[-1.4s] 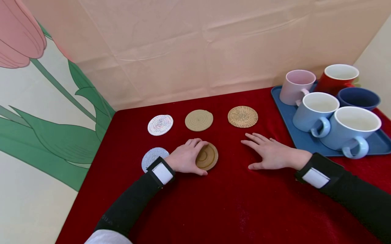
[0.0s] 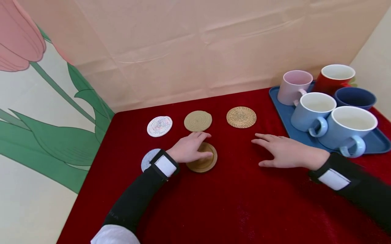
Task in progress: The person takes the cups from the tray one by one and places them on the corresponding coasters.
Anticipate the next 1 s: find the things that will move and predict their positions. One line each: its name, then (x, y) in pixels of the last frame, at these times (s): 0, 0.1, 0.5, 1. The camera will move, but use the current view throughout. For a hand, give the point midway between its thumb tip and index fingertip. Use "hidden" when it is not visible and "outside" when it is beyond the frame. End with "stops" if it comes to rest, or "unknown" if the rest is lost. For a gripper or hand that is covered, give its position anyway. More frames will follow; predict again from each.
left hand: (221, 145) (222, 145) (229, 146) (241, 133)
right hand: (265, 153) (271, 150) (295, 125) (313, 103)

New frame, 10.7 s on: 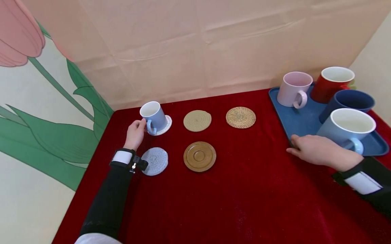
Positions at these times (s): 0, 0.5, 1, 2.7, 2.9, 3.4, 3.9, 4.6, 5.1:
light blue mug: (346, 131) (346, 131) (346, 131) hidden (328, 128) (319, 125) (314, 125) (309, 123) (311, 122)
left hand: (155, 121) (162, 114) (192, 121) (197, 127) (197, 128) (198, 127) (203, 127) (275, 125) (314, 125)
right hand: (300, 150) (310, 139) (363, 108) unknown

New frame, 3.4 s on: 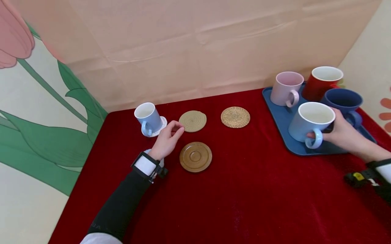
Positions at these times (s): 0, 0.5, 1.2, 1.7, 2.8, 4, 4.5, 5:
light blue mug: (311, 123) (306, 124) (302, 122) (303, 121) (303, 120) (250, 111) (217, 111) (195, 109)
left hand: (194, 128) (199, 128) (269, 124) (306, 124) (310, 131) (253, 123) (223, 122) (205, 117)
right hand: (321, 121) (321, 120) (316, 120) (328, 148) (333, 151) (331, 152) stops

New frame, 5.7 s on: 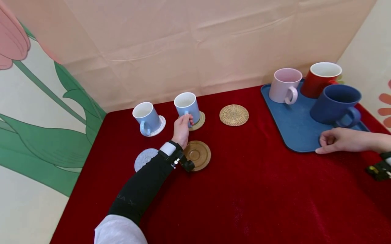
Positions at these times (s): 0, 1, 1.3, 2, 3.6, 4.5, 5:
left hand: (201, 116) (203, 118) (204, 118) (203, 119) (186, 144) (184, 149) (184, 149)
right hand: (329, 150) (329, 150) (329, 150) (329, 150) (343, 119) (361, 114) (349, 111)

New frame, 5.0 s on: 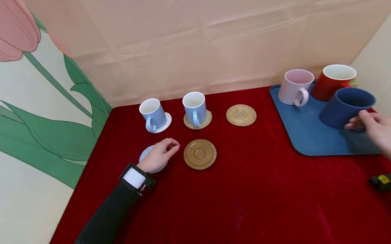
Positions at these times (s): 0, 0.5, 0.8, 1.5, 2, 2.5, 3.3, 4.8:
dark blue mug: (347, 108) (345, 108) (345, 108) (334, 107) (308, 102) (278, 103) (246, 100) (243, 104)
left hand: (189, 147) (189, 147) (189, 147) (189, 147) (188, 148) (188, 149) (208, 145) (244, 128)
right hand: (363, 115) (362, 116) (364, 115) (353, 109) (328, 108) (295, 110) (260, 107) (252, 111)

